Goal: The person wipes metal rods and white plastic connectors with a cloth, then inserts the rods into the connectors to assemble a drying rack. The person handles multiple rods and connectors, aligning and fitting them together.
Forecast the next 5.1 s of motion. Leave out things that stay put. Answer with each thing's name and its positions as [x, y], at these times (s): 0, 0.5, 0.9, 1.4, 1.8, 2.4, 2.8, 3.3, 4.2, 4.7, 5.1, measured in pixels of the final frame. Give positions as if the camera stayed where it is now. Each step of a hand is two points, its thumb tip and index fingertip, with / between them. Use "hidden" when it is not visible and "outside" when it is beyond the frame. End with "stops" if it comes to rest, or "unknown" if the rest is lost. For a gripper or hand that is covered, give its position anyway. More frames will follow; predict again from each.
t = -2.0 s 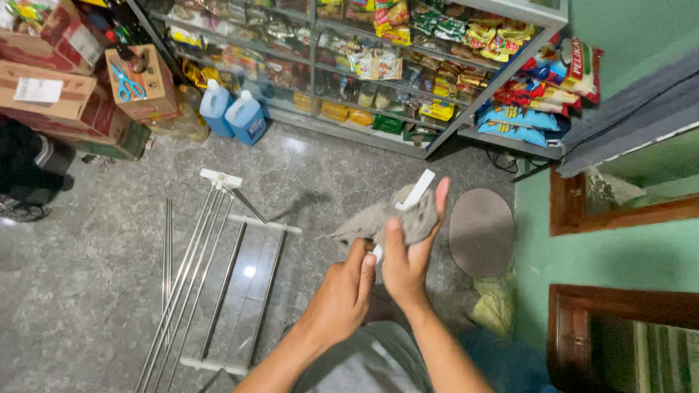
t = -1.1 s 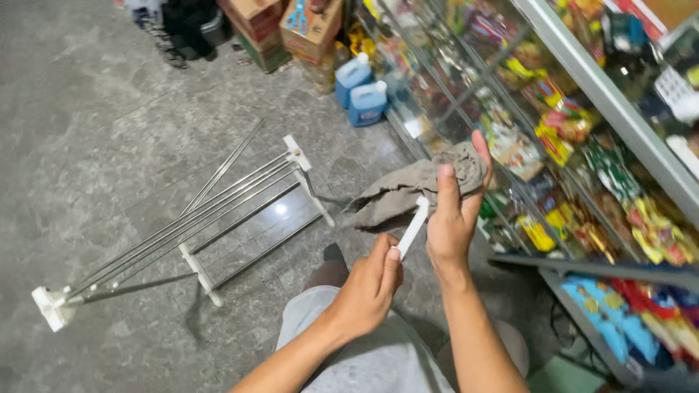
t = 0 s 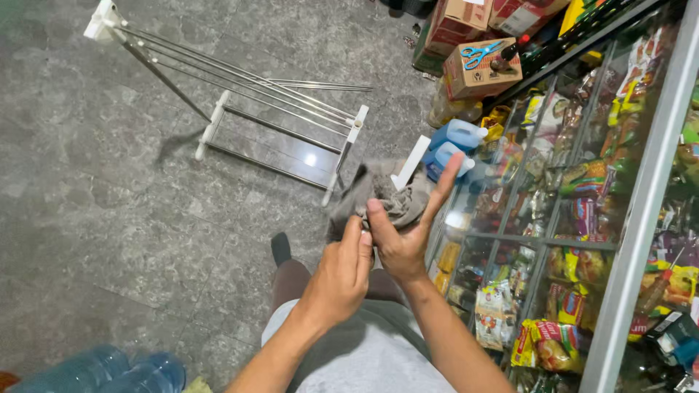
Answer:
gray cloth: [377, 199] [386, 206] [344, 223] [354, 207] [373, 193] [359, 196] [402, 148] [343, 169] [368, 140] [318, 191] [411, 157]
long white plastic connector: [398, 183] [349, 226] [341, 225] [332, 227] [355, 213] [346, 219] [359, 196] [348, 172] [344, 203] [350, 192] [356, 209]
left hand: [366, 236]/[366, 234] [322, 253]/[338, 274] [310, 255]/[322, 277] [308, 255]/[313, 255] [327, 254]/[321, 248] [323, 235]/[331, 261] [334, 234]/[337, 236] [321, 224]/[326, 230] [315, 236]/[316, 245] [336, 239]/[329, 222] [329, 248]/[323, 233]
right hand: [379, 198]/[450, 168] [423, 166]/[388, 150] [329, 218]/[393, 174] [358, 181]/[370, 158] [395, 161]/[390, 164] [366, 165]/[377, 155] [393, 123]/[394, 132] [333, 178]/[336, 149] [397, 134]/[402, 108] [352, 162]/[390, 131] [398, 138]/[398, 145]

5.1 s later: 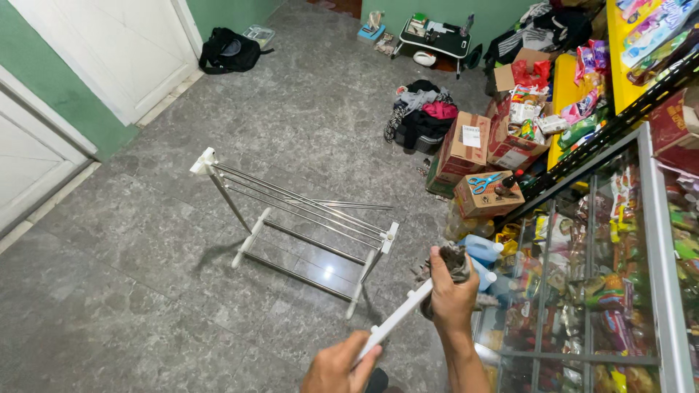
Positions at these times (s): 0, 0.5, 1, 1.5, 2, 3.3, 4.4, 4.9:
gray cloth: [448, 267] [391, 321] [391, 284] [385, 304] [413, 292] [402, 294] [437, 289] [411, 293]
long white plastic connector: [402, 311] [337, 296] [404, 256] [402, 270] [405, 303] [398, 295] [396, 280] [411, 297]
left hand: [378, 348]/[372, 333] [375, 306]/[380, 307] [381, 318]/[384, 278] [381, 324]/[383, 291] [382, 350]/[389, 311] [372, 331]/[388, 309] [369, 330]/[372, 293] [387, 342]/[395, 307]
right hand: [436, 252]/[435, 257] [406, 292]/[391, 292] [389, 290]/[421, 255] [396, 289]/[393, 283] [428, 260]/[423, 260] [402, 280]/[411, 272] [474, 288]/[456, 281] [420, 275]/[440, 254]

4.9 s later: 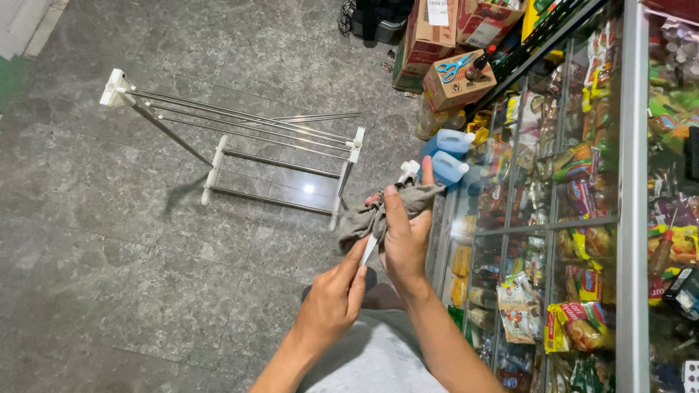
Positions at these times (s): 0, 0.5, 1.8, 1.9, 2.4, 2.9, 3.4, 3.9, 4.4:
gray cloth: [382, 213] [409, 209] [355, 208] [379, 198] [403, 250] [419, 252] outside outside outside
long white plastic connector: [382, 218] [364, 238] [364, 232] [366, 233] [378, 243] [434, 231] [525, 330] outside outside
left hand: [364, 269]/[366, 234] [337, 273]/[342, 241] [362, 263]/[355, 244] [359, 263]/[353, 243] [353, 268]/[357, 249] [399, 262]/[404, 243] [498, 341]/[506, 347] outside outside/[657, 386]
right hand: [389, 192]/[408, 163] [418, 184]/[414, 187] [381, 181]/[395, 165] [387, 178]/[392, 173] [428, 203]/[407, 214] [423, 251]/[423, 228] [484, 389]/[487, 379] outside outside

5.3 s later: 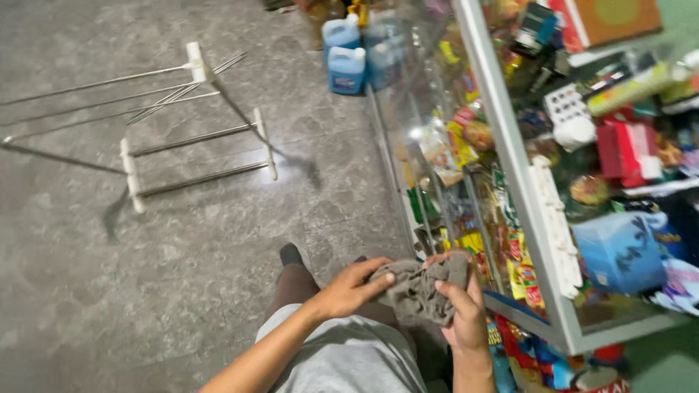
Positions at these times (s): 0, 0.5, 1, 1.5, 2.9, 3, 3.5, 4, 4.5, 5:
gray cloth: [421, 287] [231, 274] [246, 202] [245, 117] [180, 118] [194, 107] [228, 102] [238, 114] [237, 114] [231, 107]
thin metal rod: [188, 87] [188, 87] [188, 87] [188, 87] [188, 87] [188, 87] [188, 87] [188, 87] [207, 98] [172, 71]
metal drying rack frame with white joints: [153, 126] [153, 126] [153, 126] [154, 154] [64, 164] [49, 140] [15, 136] stops
left hand: [392, 276]/[401, 272] [227, 286]/[242, 276] [208, 200]/[210, 193] [167, 117]/[170, 128] [50, 97]/[27, 103] [68, 63]/[54, 60] [217, 96]/[215, 95] [243, 111]/[242, 115] [241, 110]/[241, 114] [228, 104]/[230, 112]
right hand: [443, 284]/[445, 257] [251, 251]/[229, 252] [272, 193]/[273, 183] [224, 86]/[242, 88] [175, 107]/[179, 108] [189, 97]/[190, 100] [245, 95]/[249, 93] [248, 99]/[247, 96] [251, 108]/[249, 108] [242, 99]/[242, 98]

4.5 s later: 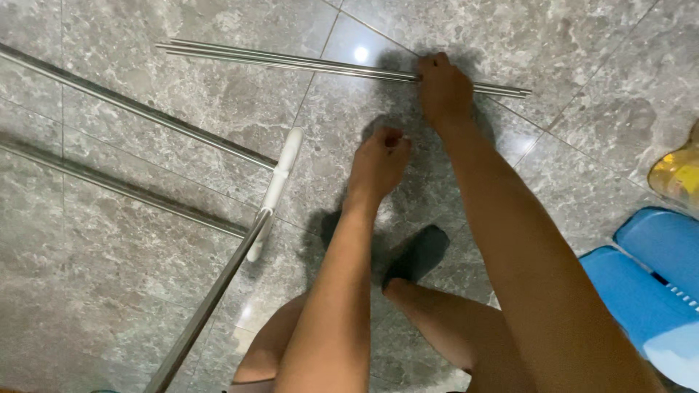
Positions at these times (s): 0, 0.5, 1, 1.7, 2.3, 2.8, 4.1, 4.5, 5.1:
gray cloth: [388, 131] [391, 172] outside hidden hidden hidden hidden hidden hidden
thin metal rod: [344, 69] [259, 49] hidden hidden hidden hidden hidden hidden hidden
left hand: [405, 139]/[398, 132] [389, 180]/[376, 165] unknown
right hand: [427, 79]/[424, 71] [435, 155]/[440, 143] outside unknown

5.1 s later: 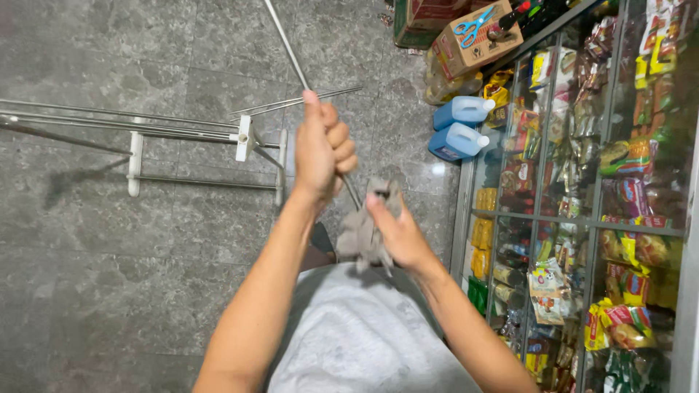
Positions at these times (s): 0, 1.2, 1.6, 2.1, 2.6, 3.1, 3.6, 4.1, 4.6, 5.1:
gray cloth: [367, 227] [379, 234] [350, 224] [370, 175] [384, 176] [494, 128] [496, 129] [544, 135] [410, 187] [389, 197]
thin metal rod: [319, 118] [317, 111] [362, 126] [444, 111] [449, 107] [502, 137] [491, 148] [517, 163] [455, 167] [444, 164]
left hand: [304, 95]/[323, 131] [292, 55]/[310, 98] [362, 95]/[378, 126] [373, 222]/[362, 210] [372, 221]/[365, 234] [378, 249]/[369, 258] [355, 253]/[346, 261] [331, 259]/[325, 263] [398, 206]/[389, 209] [374, 223]/[368, 228]
right hand: [372, 196]/[362, 192] [385, 209]/[370, 211] [343, 209]/[343, 203] [379, 168]/[378, 167] [400, 150]/[405, 141] [521, 106]/[509, 100] [514, 104]/[506, 102] [574, 119]/[549, 115] [439, 168]/[441, 167] [404, 179]/[405, 174]

